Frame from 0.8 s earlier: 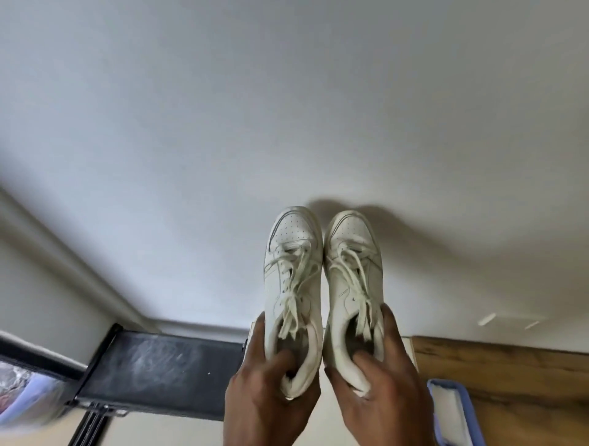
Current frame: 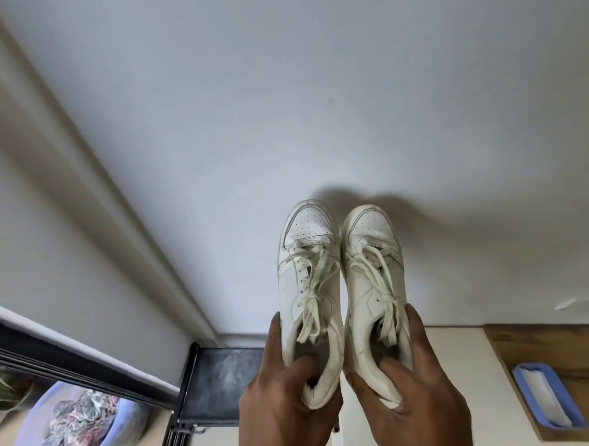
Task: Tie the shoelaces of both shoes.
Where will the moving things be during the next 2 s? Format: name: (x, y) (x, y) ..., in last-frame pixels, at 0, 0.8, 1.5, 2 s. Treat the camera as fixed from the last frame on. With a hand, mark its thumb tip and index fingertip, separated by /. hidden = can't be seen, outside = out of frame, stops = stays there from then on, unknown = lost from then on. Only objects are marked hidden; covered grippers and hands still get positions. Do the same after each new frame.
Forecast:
white lace-up sneaker: (311, 302) (207, 331) (239, 382) (237, 383)
white lace-up sneaker: (376, 302) (255, 326) (266, 380) (264, 381)
left hand: (340, 382)/(313, 384) (223, 391)/(206, 400) (242, 429)/(239, 423) (241, 432)/(233, 428)
right hand: (341, 376)/(353, 367) (224, 395)/(237, 376) (251, 428)/(254, 413) (251, 427)/(254, 415)

